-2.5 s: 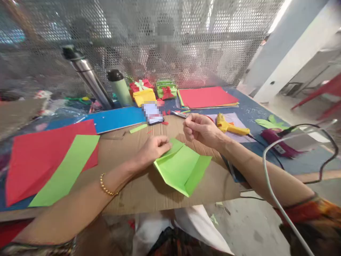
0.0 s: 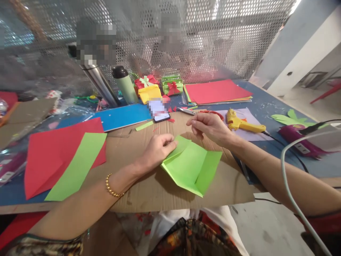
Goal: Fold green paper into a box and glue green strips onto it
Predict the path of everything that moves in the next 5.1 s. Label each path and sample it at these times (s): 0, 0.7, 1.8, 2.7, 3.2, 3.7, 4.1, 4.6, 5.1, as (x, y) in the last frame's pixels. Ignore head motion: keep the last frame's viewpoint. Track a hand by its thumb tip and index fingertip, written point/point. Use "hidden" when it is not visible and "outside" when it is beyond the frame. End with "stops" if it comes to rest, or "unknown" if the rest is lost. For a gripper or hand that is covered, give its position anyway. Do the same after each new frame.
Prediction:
folded green paper box: (192, 166) (198, 173) (195, 174) (194, 174) (198, 175) (197, 177) (197, 176) stops
left hand: (180, 142)/(170, 150) (184, 146)/(173, 156) (181, 148)/(180, 153) (183, 143)/(174, 154) (182, 144)/(170, 155) (182, 145)/(175, 157) (181, 137)/(171, 153) (183, 146)/(173, 155) (182, 145)/(176, 154)
right hand: (187, 121)/(189, 126) (181, 145)/(186, 145) (185, 142)/(182, 149) (185, 143)/(183, 147) (181, 141)/(197, 148) (180, 146)/(189, 152) (184, 144)/(189, 149) (184, 146)/(189, 151) (183, 142)/(193, 149)

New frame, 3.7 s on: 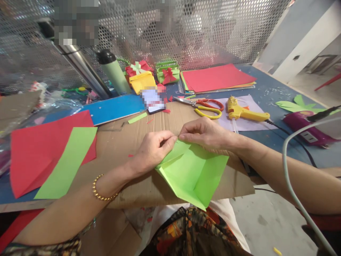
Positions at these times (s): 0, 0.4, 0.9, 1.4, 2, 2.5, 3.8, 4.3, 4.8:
left hand: (177, 138)/(169, 150) (175, 128)/(165, 146) (177, 139)/(167, 149) (176, 137)/(171, 147) (180, 138)/(167, 150) (177, 139)/(168, 150) (181, 137)/(166, 147) (177, 129)/(166, 146) (183, 144)/(168, 150)
right hand: (173, 139)/(184, 144) (178, 136)/(184, 141) (178, 138)/(185, 143) (177, 134)/(188, 141) (181, 136)/(185, 142) (177, 129)/(197, 139) (181, 137)/(185, 141) (181, 137)/(185, 142) (180, 127)/(191, 139)

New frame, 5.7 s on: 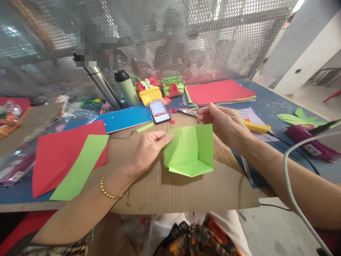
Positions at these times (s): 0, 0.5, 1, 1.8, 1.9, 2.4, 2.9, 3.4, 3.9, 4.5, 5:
folded green paper box: (189, 150) (184, 147) (187, 155) (184, 158) (184, 158) (184, 161) (185, 161) (184, 162) stops
left hand: (179, 136)/(170, 148) (175, 133)/(170, 144) (182, 141)/(181, 144) (180, 139)/(174, 150) (180, 139)/(174, 151) (184, 142)/(183, 149) (185, 140)/(187, 144) (184, 139)/(187, 142) (183, 139)/(187, 143) (182, 139)/(187, 141) (180, 141)/(181, 151)
right hand: (205, 102)/(199, 115) (186, 128)/(186, 132) (182, 135)/(190, 136) (180, 136)/(190, 141) (180, 135)/(189, 139) (180, 138)/(187, 138) (186, 134)/(186, 139) (188, 135)/(184, 141) (186, 136)/(182, 143) (183, 138)/(187, 138) (181, 145)/(186, 139)

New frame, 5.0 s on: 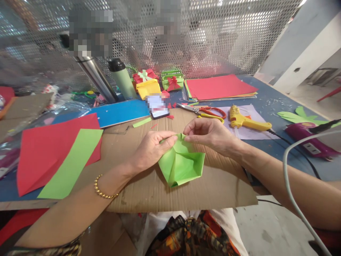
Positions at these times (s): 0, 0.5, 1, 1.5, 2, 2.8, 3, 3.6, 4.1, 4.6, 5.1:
folded green paper box: (181, 161) (182, 163) (181, 165) (181, 167) (182, 168) (180, 171) (178, 172) (176, 169) (176, 170) (177, 171) (181, 162)
left hand: (179, 138)/(180, 148) (181, 140)/(186, 144) (181, 141)/(186, 147) (180, 143)/(182, 150) (181, 147)/(185, 139) (183, 147)/(181, 150) (182, 146)/(182, 150) (181, 142)/(181, 147) (180, 143)/(179, 150) (182, 143)/(178, 151) (177, 126)/(178, 133)
right hand: (181, 142)/(185, 136) (179, 145)/(187, 139) (179, 146)/(187, 141) (180, 148)/(187, 143) (184, 146)/(189, 143) (186, 148)/(187, 147) (185, 149)/(185, 148) (183, 134)/(191, 145) (180, 143)/(191, 149) (179, 140)/(193, 147) (187, 134)/(196, 141)

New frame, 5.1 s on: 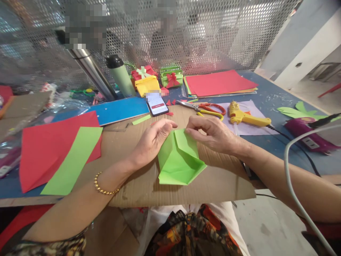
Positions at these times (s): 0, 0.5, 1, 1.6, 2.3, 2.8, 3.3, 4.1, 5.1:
folded green paper box: (180, 158) (181, 144) (182, 140) (181, 140) (182, 147) stops
left hand: (176, 122)/(177, 130) (184, 136)/(173, 128) (175, 122)/(174, 133) (171, 125)/(160, 140) (169, 131)/(156, 142) (171, 132)/(162, 141) (170, 128)/(162, 142) (173, 131)/(168, 141) (177, 130)/(169, 140)
right hand: (186, 130)/(195, 137) (190, 122)/(196, 129) (191, 120)/(197, 126) (189, 120)/(195, 127) (186, 127)/(193, 129) (186, 127)/(195, 131) (186, 125)/(194, 131) (189, 128)/(197, 133) (180, 126)/(199, 135)

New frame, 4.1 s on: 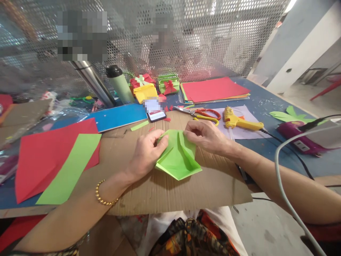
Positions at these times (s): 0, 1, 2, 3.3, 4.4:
folded green paper box: (178, 155) (178, 155) (184, 163) (181, 157) (182, 169)
left hand: (170, 136)/(166, 147) (174, 136)/(166, 146) (178, 144)/(170, 154) (177, 139)/(176, 146) (185, 146)/(177, 152)
right hand: (185, 133)/(194, 139) (176, 132)/(195, 140) (176, 138)/(184, 143) (180, 133)/(186, 140) (179, 138)/(178, 141)

